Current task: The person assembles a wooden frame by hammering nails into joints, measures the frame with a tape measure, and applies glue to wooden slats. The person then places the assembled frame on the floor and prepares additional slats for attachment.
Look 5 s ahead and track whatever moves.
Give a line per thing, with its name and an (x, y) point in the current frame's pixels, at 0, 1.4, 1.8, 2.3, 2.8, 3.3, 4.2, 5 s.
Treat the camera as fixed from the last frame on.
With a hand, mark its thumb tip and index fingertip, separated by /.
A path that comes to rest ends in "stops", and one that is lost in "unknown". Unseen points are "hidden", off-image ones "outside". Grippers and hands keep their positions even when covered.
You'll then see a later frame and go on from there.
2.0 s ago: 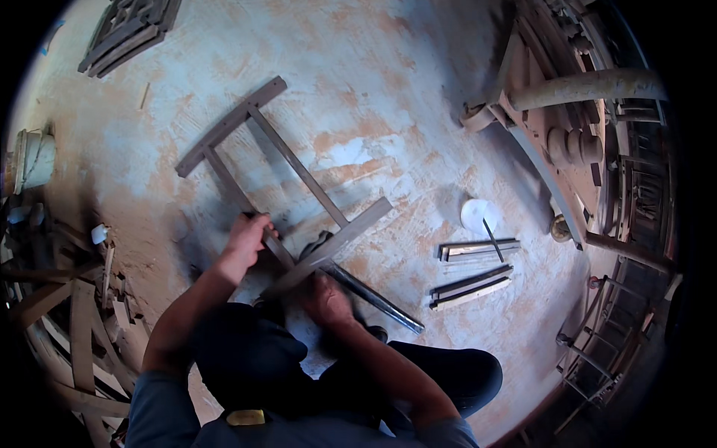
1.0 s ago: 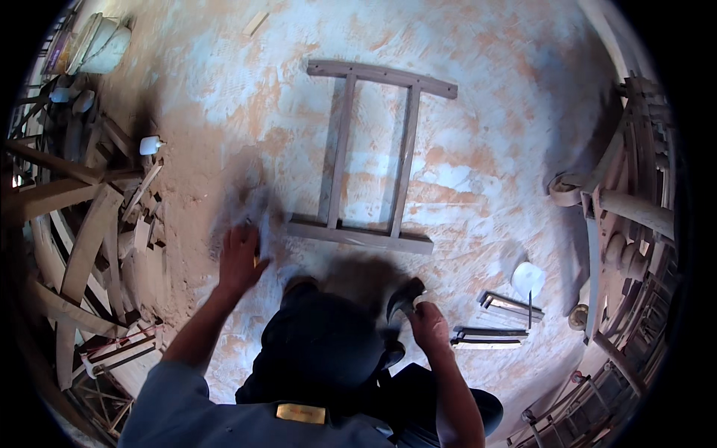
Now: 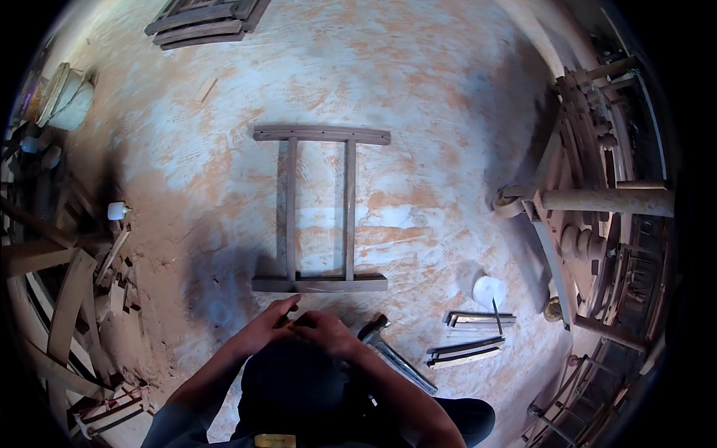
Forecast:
yellow tape measure: (287, 324) (227, 340) (229, 340) (229, 336) (230, 332) (232, 333) (233, 333) (311, 332)
left hand: (293, 332)/(296, 297) (236, 313)/(237, 321) (236, 313)/(238, 319) (235, 312)/(237, 319) (233, 307)/(234, 312) (236, 308)/(237, 314) (236, 308)/(235, 313) (326, 310)/(325, 316)
right hand: (297, 327)/(297, 323) (401, 289)/(398, 281) (403, 296)/(401, 290) (408, 299)/(404, 293) unknown

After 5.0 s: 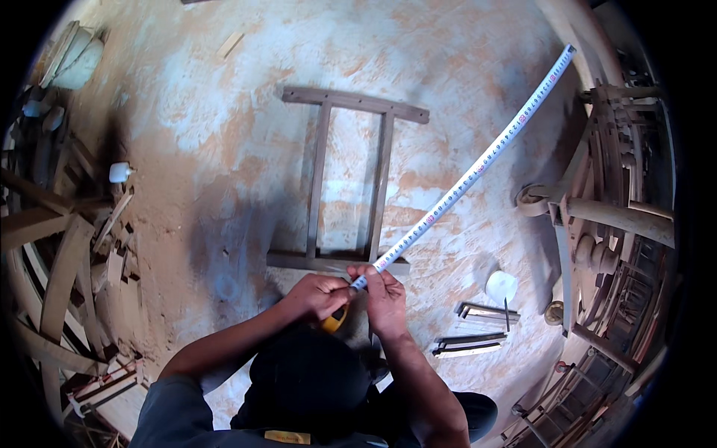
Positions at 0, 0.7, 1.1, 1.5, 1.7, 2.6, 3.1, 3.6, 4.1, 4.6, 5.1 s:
wooden frame with two crossbars: (351, 183) (346, 182) (349, 180) (387, 136) (406, 139) (413, 147) (395, 130) (430, 153) (378, 145) (335, 167) (345, 167)
yellow tape measure: (334, 318) (403, 367) (413, 370) (419, 372) (423, 376) (428, 378) (426, 376) (423, 373) (418, 372) (373, 359) (326, 307)
left hand: (349, 294)/(346, 300) (326, 154)/(311, 148) (325, 158)/(317, 150) (366, 130)/(355, 117) (376, 140)/(364, 126) (370, 156)/(365, 142) (360, 126)/(351, 110) (385, 174)/(384, 160) (351, 113)/(347, 105) (310, 131)/(294, 130) (361, 275)/(361, 275)
right hand: (369, 270)/(356, 271) (430, 336)/(413, 344) (440, 340)/(421, 347) (445, 343)/(424, 349) (447, 347)/(427, 354) (454, 350)/(434, 356) (451, 348)/(432, 356) (451, 345)/(432, 350) (444, 343)/(426, 351) (391, 329)/(377, 339) (343, 283)/(331, 285)

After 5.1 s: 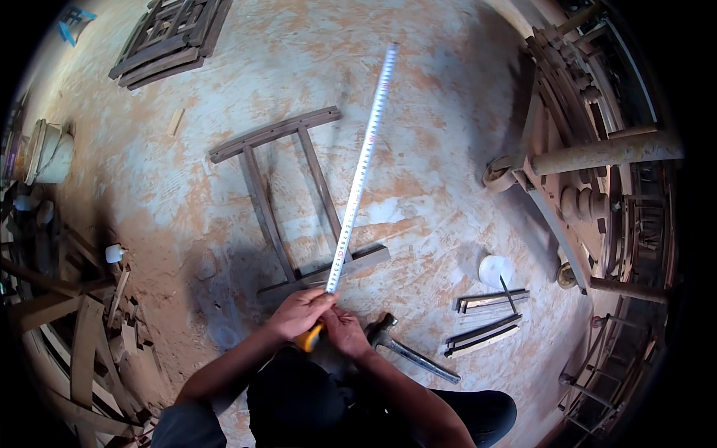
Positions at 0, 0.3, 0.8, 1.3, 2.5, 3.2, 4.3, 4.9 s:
yellow tape measure: (311, 336) (275, 340) (252, 329) (252, 325) (256, 337) (254, 337) (248, 344) (248, 344)
left hand: (332, 300)/(336, 300) (283, 312)/(290, 318) (257, 301)/(262, 309) (258, 296)/(262, 304) (261, 309)/(266, 315) (260, 309)/(265, 314) (252, 302)/(244, 293) (275, 229)/(264, 228)
right hand: (322, 311)/(314, 315) (300, 331)/(306, 328) (350, 321)/(352, 314) (351, 323)/(349, 318) (368, 318)/(366, 315) (371, 319)/(369, 316) (389, 329)/(386, 330) (419, 360)/(418, 342)

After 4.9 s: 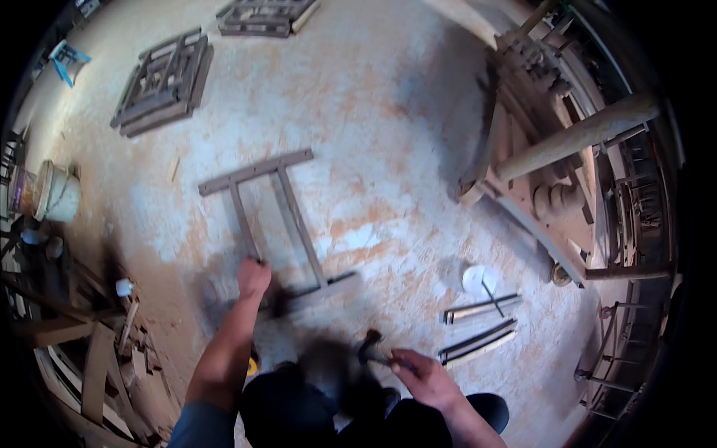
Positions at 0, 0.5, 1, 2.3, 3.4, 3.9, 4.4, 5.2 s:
wooden frame with two crossbars: (278, 232) (254, 230) (150, 97) outside outside stops
left hand: (265, 260)/(255, 260) (224, 266)/(221, 264) (122, 203)/(123, 206) outside (250, 13)/(247, 16) (253, 9)/(247, 13) (252, 8)/(246, 12) (231, 8)/(225, 21)
right hand: (394, 367)/(394, 352) (395, 402)/(394, 388) outside outside outside outside stops

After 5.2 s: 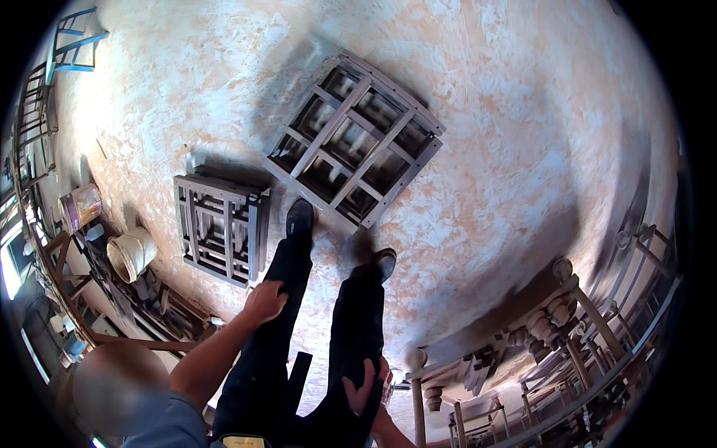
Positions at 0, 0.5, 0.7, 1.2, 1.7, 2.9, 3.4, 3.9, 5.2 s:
left hand: (287, 292)/(282, 283) (291, 381)/(271, 354) (288, 393)/(271, 367) (224, 384)/(221, 368) (260, 409)/(254, 391) outside unknown
right hand: (345, 382)/(369, 360) (357, 380)/(377, 360) (353, 385)/(374, 365) (326, 413)/(347, 398) (325, 418)/(328, 408) (344, 447)/(346, 439) outside/(333, 443) outside/(337, 446) outside/(356, 442)

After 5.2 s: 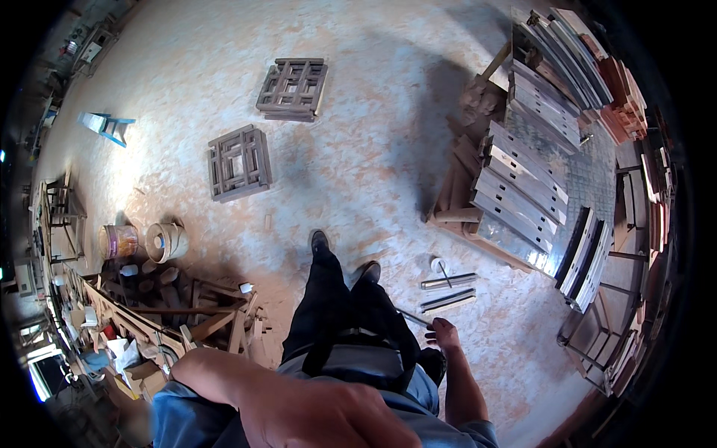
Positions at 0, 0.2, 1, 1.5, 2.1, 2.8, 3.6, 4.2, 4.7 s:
left hand: outside (364, 339)/(362, 341) (294, 362)/(293, 358) (296, 360)/(295, 356) (295, 360)/(294, 355) (298, 357)/(298, 352) (295, 357)/(294, 350) (286, 358)/(289, 347) (299, 328)/(297, 317)
right hand: (434, 321)/(430, 319) (437, 324)/(434, 323) (436, 314)/(433, 313) (434, 314)/(432, 313) (431, 315)/(429, 314) (429, 316)/(426, 316) (428, 318)/(425, 317) (424, 331)/(421, 330) (377, 338)/(381, 334)

